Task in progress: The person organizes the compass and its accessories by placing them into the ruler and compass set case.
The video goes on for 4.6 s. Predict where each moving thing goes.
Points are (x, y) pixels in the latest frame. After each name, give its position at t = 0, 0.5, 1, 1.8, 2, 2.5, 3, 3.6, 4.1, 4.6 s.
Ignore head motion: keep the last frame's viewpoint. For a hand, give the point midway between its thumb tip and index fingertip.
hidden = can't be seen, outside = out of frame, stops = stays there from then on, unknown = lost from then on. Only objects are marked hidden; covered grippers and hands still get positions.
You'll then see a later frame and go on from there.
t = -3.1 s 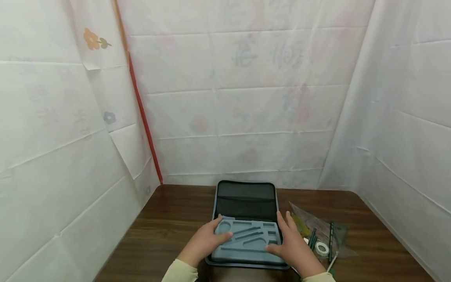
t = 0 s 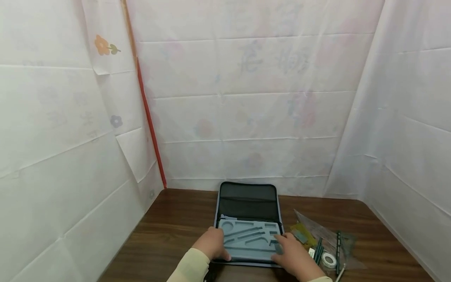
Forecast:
green pencil: (317, 250) (317, 250) (317, 250) (317, 250) (317, 250) (310, 266) (305, 256) (288, 256) (286, 256) (285, 248)
right hand: (266, 250) (296, 245) (303, 267) (302, 271) (303, 273) (302, 273) (299, 264) (287, 263) (282, 263) (281, 256)

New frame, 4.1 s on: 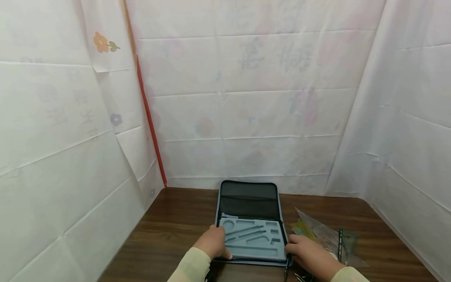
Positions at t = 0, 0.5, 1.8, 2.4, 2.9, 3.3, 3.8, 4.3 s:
green pencil: (289, 257) (290, 249) (257, 242) (250, 249) stops
right hand: (283, 261) (282, 255) (247, 245) (241, 254) stops

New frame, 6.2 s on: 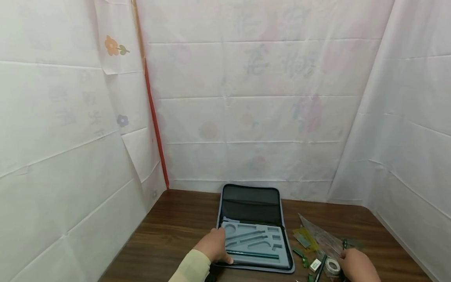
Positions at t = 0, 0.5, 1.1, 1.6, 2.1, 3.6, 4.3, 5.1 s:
green pencil: hidden hidden (342, 244) (314, 237) (278, 243) (253, 255) stops

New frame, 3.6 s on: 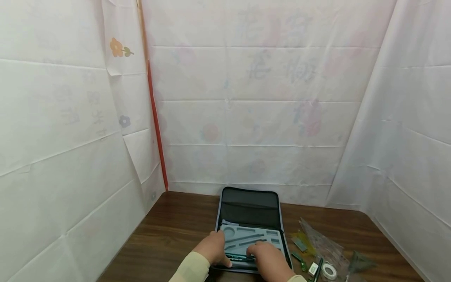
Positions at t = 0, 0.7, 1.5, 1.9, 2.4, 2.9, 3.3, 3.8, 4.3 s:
right hand: (244, 262) (246, 261) (246, 263) (243, 266) (251, 270) (295, 280) outside outside outside

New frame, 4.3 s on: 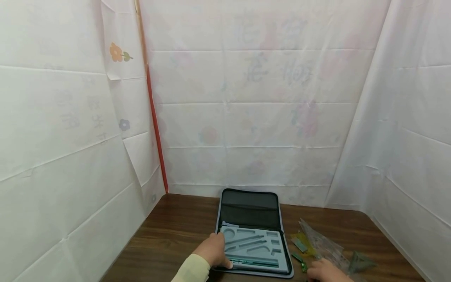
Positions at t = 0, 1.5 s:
right hand: outside (250, 260)

